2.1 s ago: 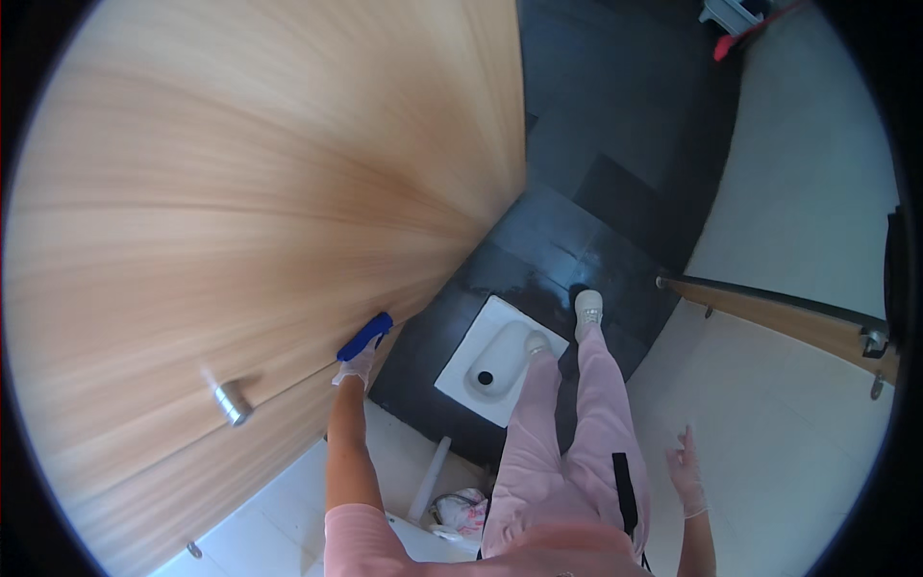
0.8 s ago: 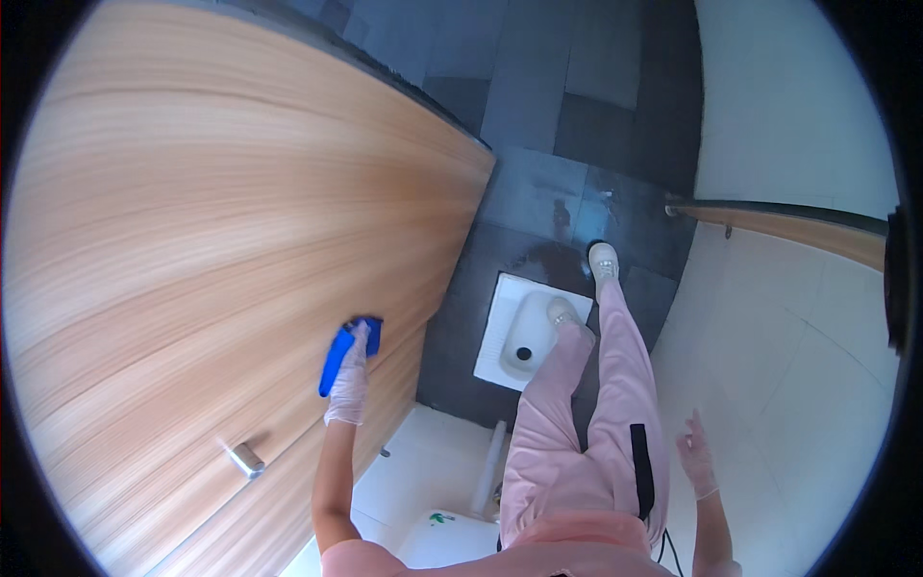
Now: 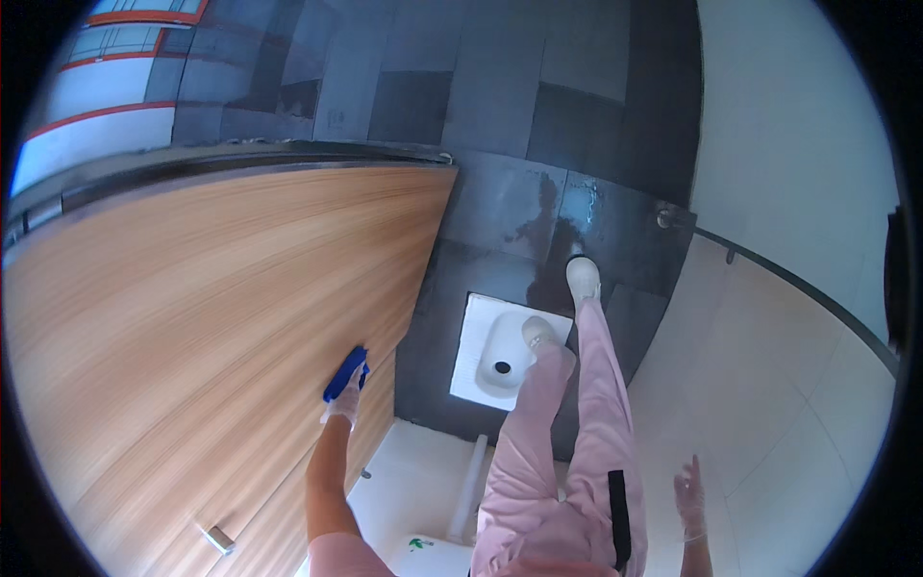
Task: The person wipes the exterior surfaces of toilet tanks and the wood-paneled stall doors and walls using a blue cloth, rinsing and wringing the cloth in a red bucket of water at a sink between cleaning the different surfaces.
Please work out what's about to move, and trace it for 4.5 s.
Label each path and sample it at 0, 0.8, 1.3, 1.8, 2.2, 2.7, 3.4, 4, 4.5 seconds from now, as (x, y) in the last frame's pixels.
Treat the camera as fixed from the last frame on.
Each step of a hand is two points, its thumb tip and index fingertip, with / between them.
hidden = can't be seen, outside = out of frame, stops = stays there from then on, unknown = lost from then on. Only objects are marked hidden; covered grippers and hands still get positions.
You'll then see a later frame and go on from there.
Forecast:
blue cleaning cloth: (346, 372) (399, 233) (308, 389) hidden (98, 330) hidden (170, 207) hidden hidden
left hand: (343, 378)/(354, 362) (382, 257)/(399, 241) (318, 399)/(319, 375) unknown
right hand: (675, 479)/(695, 455) (689, 475)/(705, 455) (684, 461)/(693, 435) (682, 295)/(708, 215) (667, 6)/outside outside outside unknown

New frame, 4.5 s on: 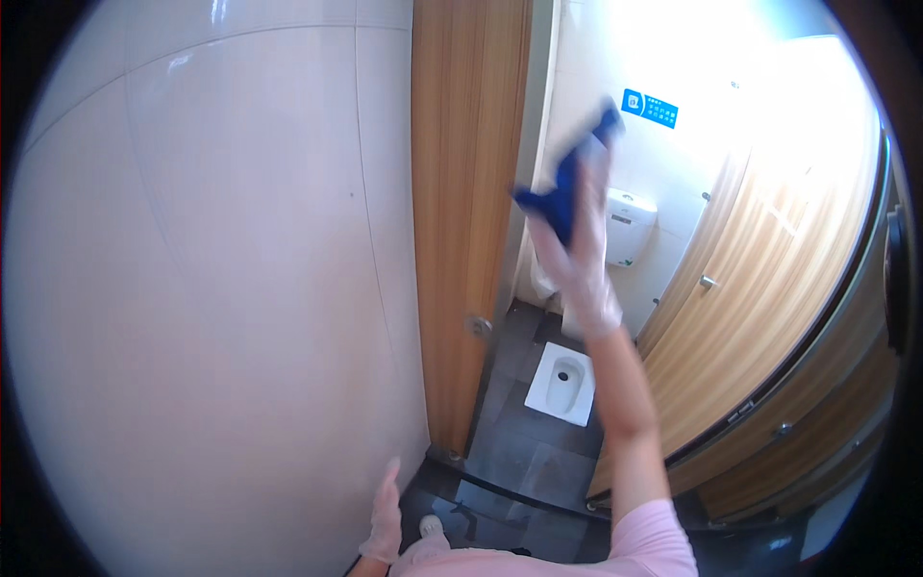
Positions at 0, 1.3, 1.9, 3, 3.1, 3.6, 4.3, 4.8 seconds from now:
blue cleaning cloth: (568, 176) outside (456, 276) (504, 357) (496, 329) (460, 399) (497, 336) (559, 87)
left hand: (384, 486)/(388, 471) (378, 430)/(398, 431) (356, 499)/(384, 497) outside/(469, 567) outside/(458, 573) outside outside (366, 576)/(389, 566)
right hand: (534, 215)/(567, 156) (416, 5)/outside (452, 294)/(423, 276) (508, 367)/(484, 362) (498, 352)/(475, 339) (455, 410)/(440, 400) (495, 357)/(475, 347) (528, 117)/(537, 74)

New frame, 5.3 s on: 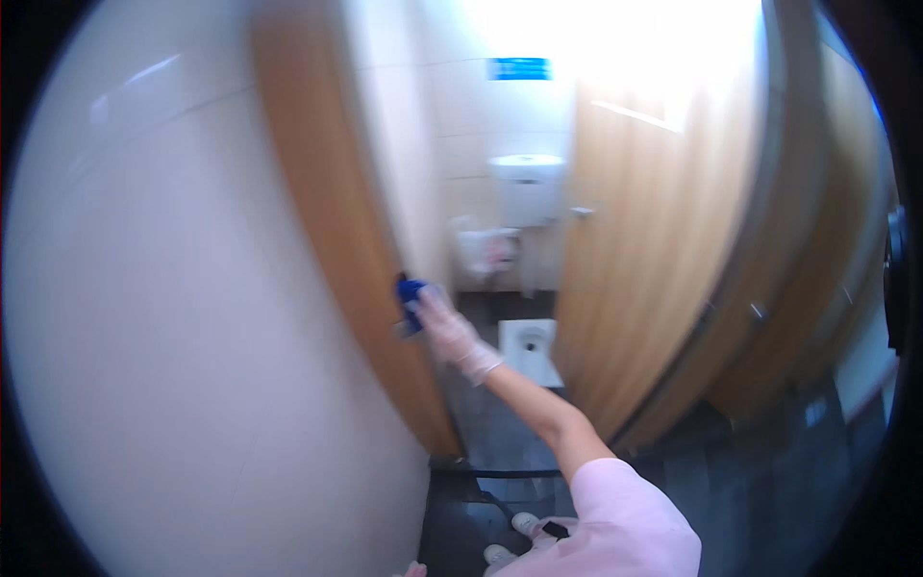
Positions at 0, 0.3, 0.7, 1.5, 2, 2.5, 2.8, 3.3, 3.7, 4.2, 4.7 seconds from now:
blue cleaning cloth: (411, 304) (686, 296) (737, 259) (820, 81) (747, 251) outside hidden (819, 136) (770, 270) (790, 260) (773, 213)
left hand: (382, 561)/(405, 550) (403, 507)/(435, 502) (491, 461)/(519, 460) (595, 407)/(605, 411) (673, 352)/(673, 331) (728, 278)/(727, 246) (726, 271)/(726, 247) (719, 268)/(726, 240) (725, 271)/(730, 241) (678, 310)/(656, 279) (613, 332)/(593, 302)
right hand: (433, 322)/(416, 303) (666, 316)/(696, 292) (712, 263)/(739, 245) (806, 72)/(818, 55) (729, 269)/(735, 239) unknown

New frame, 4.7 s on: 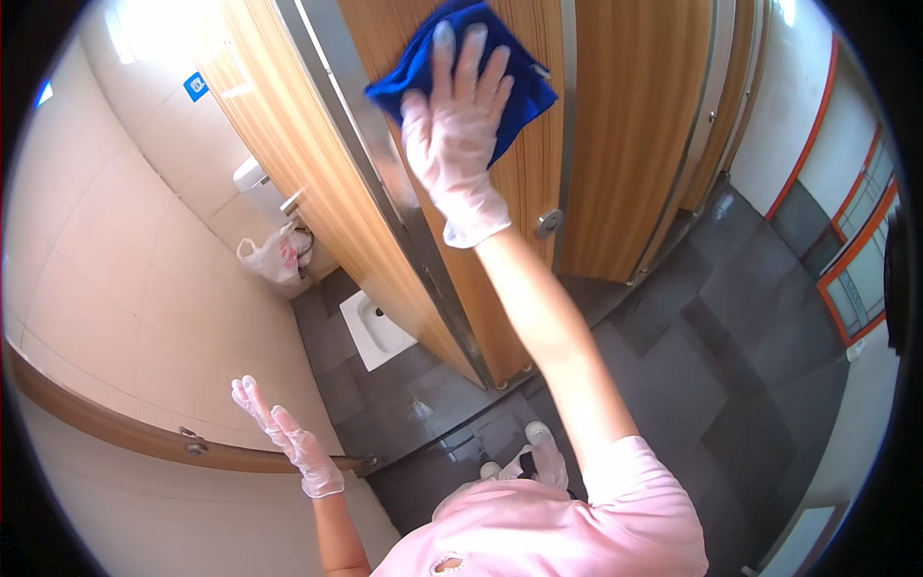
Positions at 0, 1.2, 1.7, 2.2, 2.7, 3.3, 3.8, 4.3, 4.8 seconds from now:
blue cleaning cloth: (461, 79) (472, 288) (549, 254) (504, 243) (495, 346) (542, 316) (500, 345) (530, 348) (449, 316)
left hand: (276, 411)/(249, 382) (463, 189)/(470, 140) (464, 215)/(472, 163) (437, 229)/(464, 179) (464, 252)/(467, 212) (471, 263)/(471, 243) (481, 265)/(480, 250) (483, 273)/(482, 259) (467, 268)/(466, 256)
right hand: (414, 102)/(454, 43) (440, 296)/(463, 265) (534, 260)/(559, 241) (473, 240)/(515, 225) (482, 330)/(500, 334) (538, 309)/(551, 311) (486, 343)/(502, 345) (531, 347)/(534, 351) (428, 321)/(451, 305)

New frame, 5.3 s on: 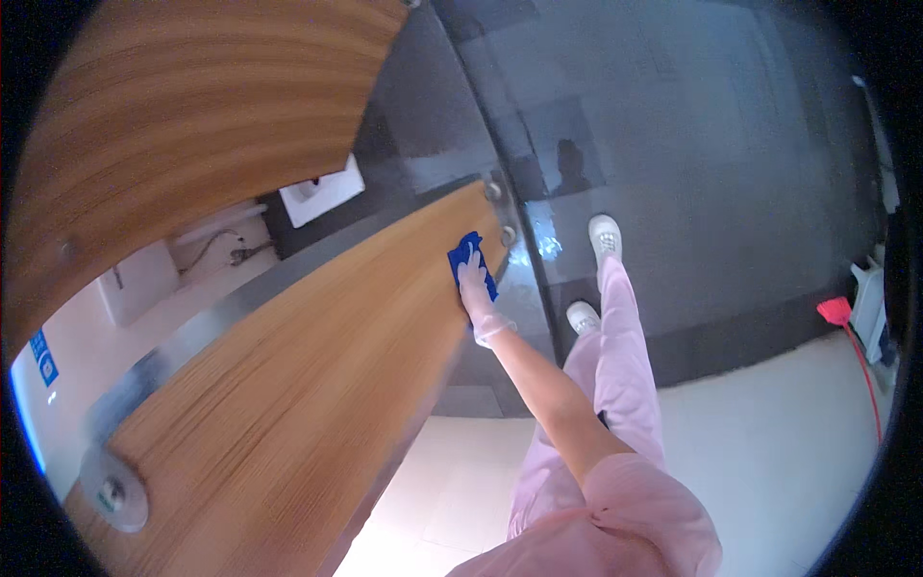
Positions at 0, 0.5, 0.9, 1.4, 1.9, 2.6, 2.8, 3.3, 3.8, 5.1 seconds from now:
blue cleaning cloth: (472, 268) (294, 530) hidden hidden (246, 574) (635, 382) (830, 335) (879, 358) hidden hidden
left hand: outside/(260, 570) outside outside outside outside outside (717, 445)/(722, 381) (717, 126)/(693, 131) unknown
right hand: (457, 278)/(461, 255) (322, 568)/(268, 558) unknown

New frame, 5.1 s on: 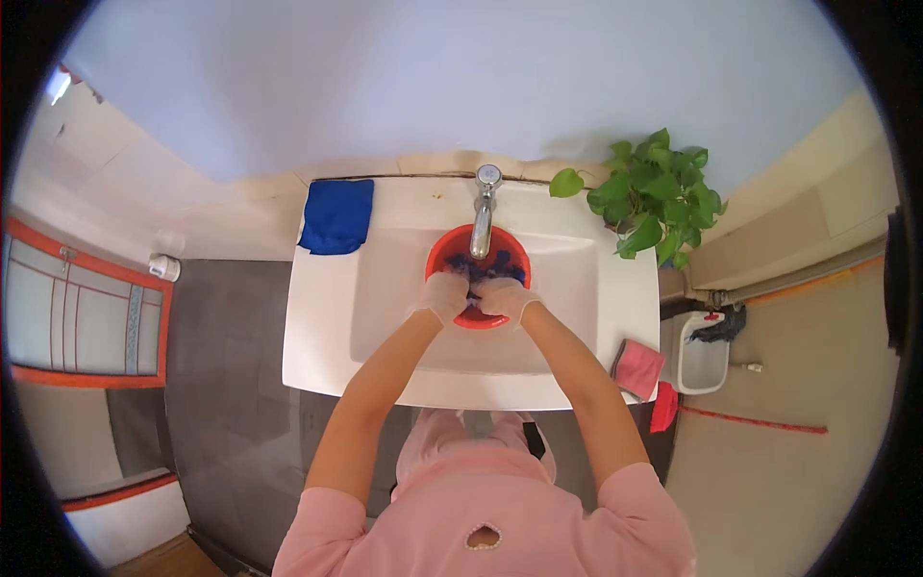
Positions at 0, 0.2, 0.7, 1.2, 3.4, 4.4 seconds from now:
blue cleaning cloth: (483, 271) (480, 280) (497, 288) (493, 287) (483, 295) (494, 306)
left hand: (465, 299)/(461, 277) (458, 297)/(458, 285) (472, 290)/(473, 283) (470, 299)/(471, 294) (481, 259)/(469, 259) (474, 329)/(481, 322)
right hand: (473, 301)/(471, 293) (480, 291)/(476, 283) (483, 187)/(483, 173) (503, 207)/(514, 207) (492, 265)/(489, 270) (503, 263)/(486, 272)

